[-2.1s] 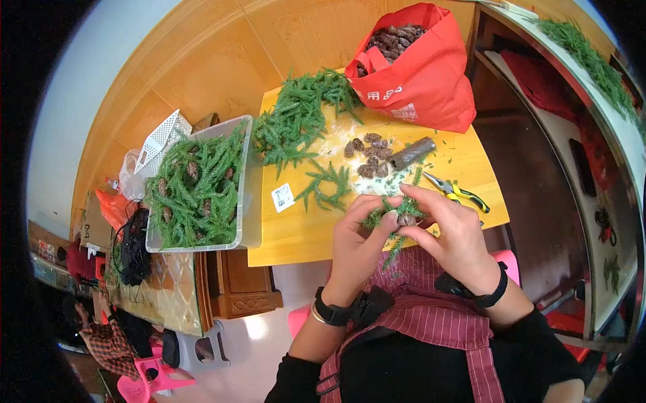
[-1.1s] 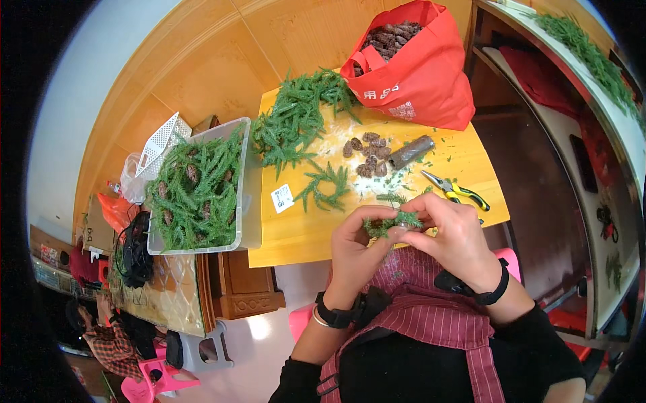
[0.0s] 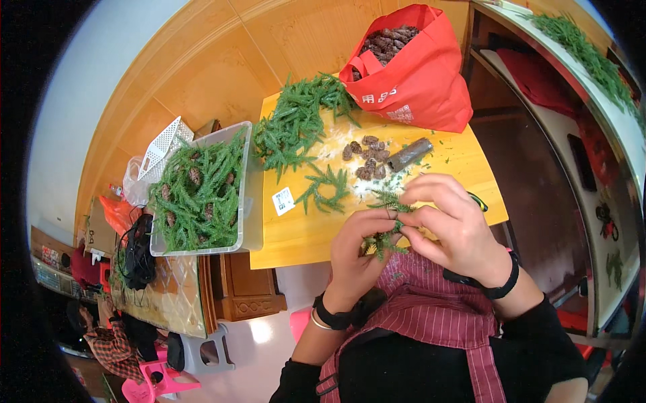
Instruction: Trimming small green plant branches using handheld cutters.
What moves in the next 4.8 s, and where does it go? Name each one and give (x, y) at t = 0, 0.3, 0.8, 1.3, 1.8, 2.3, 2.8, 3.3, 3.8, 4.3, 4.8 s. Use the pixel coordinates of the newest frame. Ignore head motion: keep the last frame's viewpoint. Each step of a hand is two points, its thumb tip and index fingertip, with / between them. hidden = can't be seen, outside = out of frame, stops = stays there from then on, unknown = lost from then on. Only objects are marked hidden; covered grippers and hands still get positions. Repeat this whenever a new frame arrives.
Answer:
small green pine wreath with pinecone: (388, 228) (390, 233) (397, 243) (398, 245) (400, 245) (402, 245) (403, 234) (400, 224) (397, 221) (404, 242) (391, 256)
left hand: (394, 240)/(388, 224) (385, 238)/(383, 223) (393, 250)/(393, 236) (395, 252)/(395, 236) (398, 253)/(396, 239) (397, 251)/(399, 235) (395, 247)/(397, 230) (397, 240)/(398, 227) (403, 234)/(396, 223) (398, 240)/(392, 219) (382, 250)/(386, 229)
right hand: (411, 223)/(410, 211) (412, 232)/(411, 216) (409, 248)/(415, 232) (412, 247)/(419, 233) (413, 247)/(423, 235) (412, 244)/(426, 238) (409, 229)/(423, 202) (413, 224)/(429, 204) (414, 221)/(428, 209) (461, 220)/(461, 191) (475, 217)/(477, 224)

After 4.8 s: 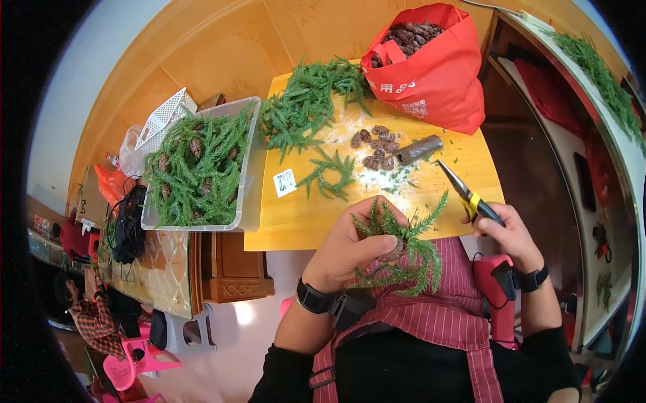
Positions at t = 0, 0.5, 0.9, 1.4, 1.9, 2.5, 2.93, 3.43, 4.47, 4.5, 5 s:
small green pine wreath with pinecone: (402, 250) (403, 265) (402, 270) (408, 262) (405, 226) (400, 259) (398, 260) (404, 218) (403, 239) (402, 236) (405, 248)
yellow and black needle-nose pliers: (471, 200) (464, 234) (468, 238) (473, 234) (471, 226) (471, 229) (470, 232) (471, 223) stops
left hand: (395, 243)/(398, 221) (394, 261)/(397, 237) (397, 268)/(402, 244) (402, 265)/(403, 239) (405, 238)/(403, 219) (397, 245)/(400, 226) (395, 247)/(399, 227) (396, 227)/(398, 216) (401, 238)/(397, 214) (401, 238)/(396, 213) (397, 241)/(399, 217)
right hand: (482, 220)/(482, 227) (472, 254)/(477, 242) (478, 249)/(485, 241) (483, 244)/(499, 240) (486, 246)/(502, 247) (484, 243)/(498, 237) (487, 241)/(502, 235) (495, 240)/(504, 239) (483, 249)/(501, 245) (483, 249)/(501, 246) (485, 251)/(492, 246)

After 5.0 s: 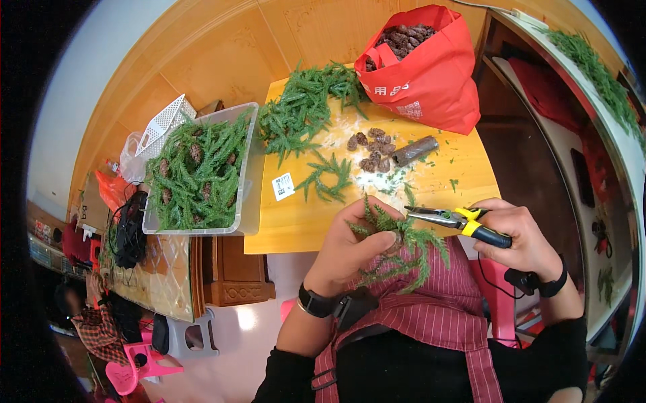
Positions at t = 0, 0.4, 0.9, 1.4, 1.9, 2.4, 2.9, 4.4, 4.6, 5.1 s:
small green pine wreath with pinecone: (400, 246) (394, 251) (395, 214) (389, 249) (389, 218) (386, 250) (389, 220) (386, 249) (387, 252) (388, 255)
left hand: (391, 239)/(392, 215) (389, 237)/(390, 217) (389, 220)/(393, 211) (385, 237)/(393, 218) (389, 224)/(391, 204) (378, 231)/(390, 213) (382, 227)/(389, 211) (373, 232)/(387, 221) (372, 232)/(389, 223) (378, 237)/(390, 222)
right hand: (480, 247)/(487, 243) (477, 248)/(484, 243) (481, 242)/(490, 241) (474, 246)/(481, 242) (475, 245)/(490, 243) (468, 247)/(480, 238) (469, 246)/(489, 241) (468, 251)/(475, 236) (468, 252)/(473, 238) (465, 254)/(472, 243)

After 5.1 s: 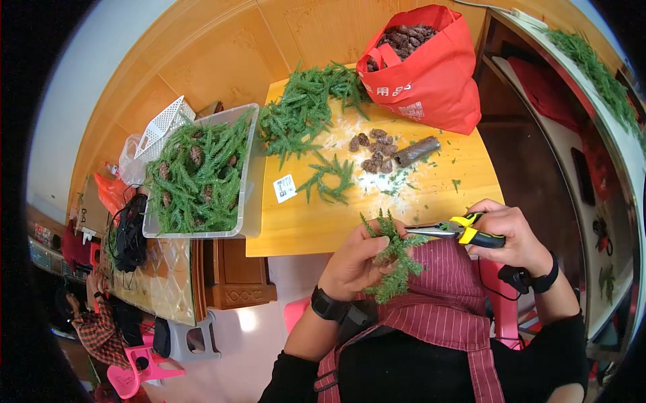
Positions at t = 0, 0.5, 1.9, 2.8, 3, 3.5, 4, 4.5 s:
small green pine wreath with pinecone: (393, 257) (396, 225) (368, 190) (344, 178) (346, 178) (383, 199) (383, 207) (395, 218)
yellow and black needle-nose pliers: (459, 231) (458, 221) (476, 172) (457, 177) (446, 175) (424, 150) (419, 146) (418, 130)
left hand: (383, 239)/(394, 224) (384, 234)/(392, 213) (372, 193)/(367, 169) (353, 197)/(332, 159) (345, 192)/(331, 157) (383, 222)/(366, 185) (393, 227)/(377, 199) (398, 226)/(385, 215)
right hand: (469, 255)/(476, 244) (469, 248)/(481, 240) (485, 205)/(463, 177) (450, 208)/(441, 188) (440, 212)/(429, 180) (398, 220)/(404, 162) (399, 197)/(404, 172) (411, 191)/(429, 179)

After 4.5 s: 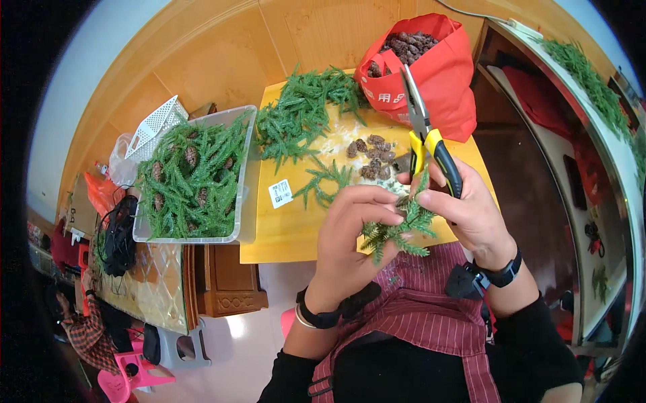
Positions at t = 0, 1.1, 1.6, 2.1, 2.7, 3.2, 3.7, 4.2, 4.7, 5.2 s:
small green pine wreath with pinecone: (402, 224) (381, 221) (380, 222) (381, 224) (377, 228) (377, 234) (391, 254) (367, 238) (363, 223) (372, 217)
yellow and black needle-nose pliers: (426, 137) (456, 207) (456, 214) (459, 214) (463, 218) (467, 232) (472, 248) (463, 245) (456, 195) (444, 204)
left hand: (404, 232)/(393, 221) (378, 230)/(372, 206) (380, 231)/(375, 206) (383, 234)/(376, 210) (375, 233)/(373, 213) (387, 241)/(375, 225) (398, 265)/(402, 246) (378, 241)/(374, 225) (366, 225)/(359, 208) (373, 215)/(365, 201)
right hand: (418, 197)/(435, 185) (464, 248)/(473, 222) (462, 248)/(469, 226) (461, 248)/(480, 226) (468, 252)/(490, 229) (488, 255)/(493, 243) (490, 236)/(504, 256) (505, 245)/(494, 282) (469, 244)/(476, 212) (454, 241)/(468, 216)

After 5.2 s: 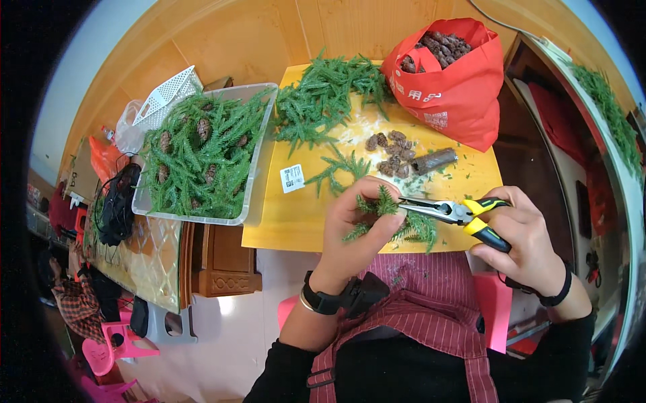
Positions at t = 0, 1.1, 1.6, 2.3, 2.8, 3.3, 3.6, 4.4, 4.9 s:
small green pine wreath with pinecone: (396, 219) (405, 238) (406, 246) (403, 234) (407, 236) (411, 237) (415, 239) (415, 234) (416, 233)
yellow and black needle-nose pliers: (467, 216) (469, 225) (468, 233) (475, 231) (485, 234) (487, 236) stops
left hand: (396, 217)/(390, 201) (403, 228)/(401, 212) (404, 240)/(405, 225) (411, 238)/(409, 221) (409, 240)/(416, 232) (404, 242)/(419, 237) (412, 243)/(420, 245) (407, 238)/(417, 247) (414, 240)/(418, 239)
right hand: (472, 254)/(489, 231) (474, 263)/(492, 243) (475, 271)/(494, 249) (478, 273)/(493, 240) (485, 257)/(508, 235) (487, 256)/(510, 233) (494, 255)/(517, 237) (492, 258)/(513, 231) (492, 256)/(513, 229)

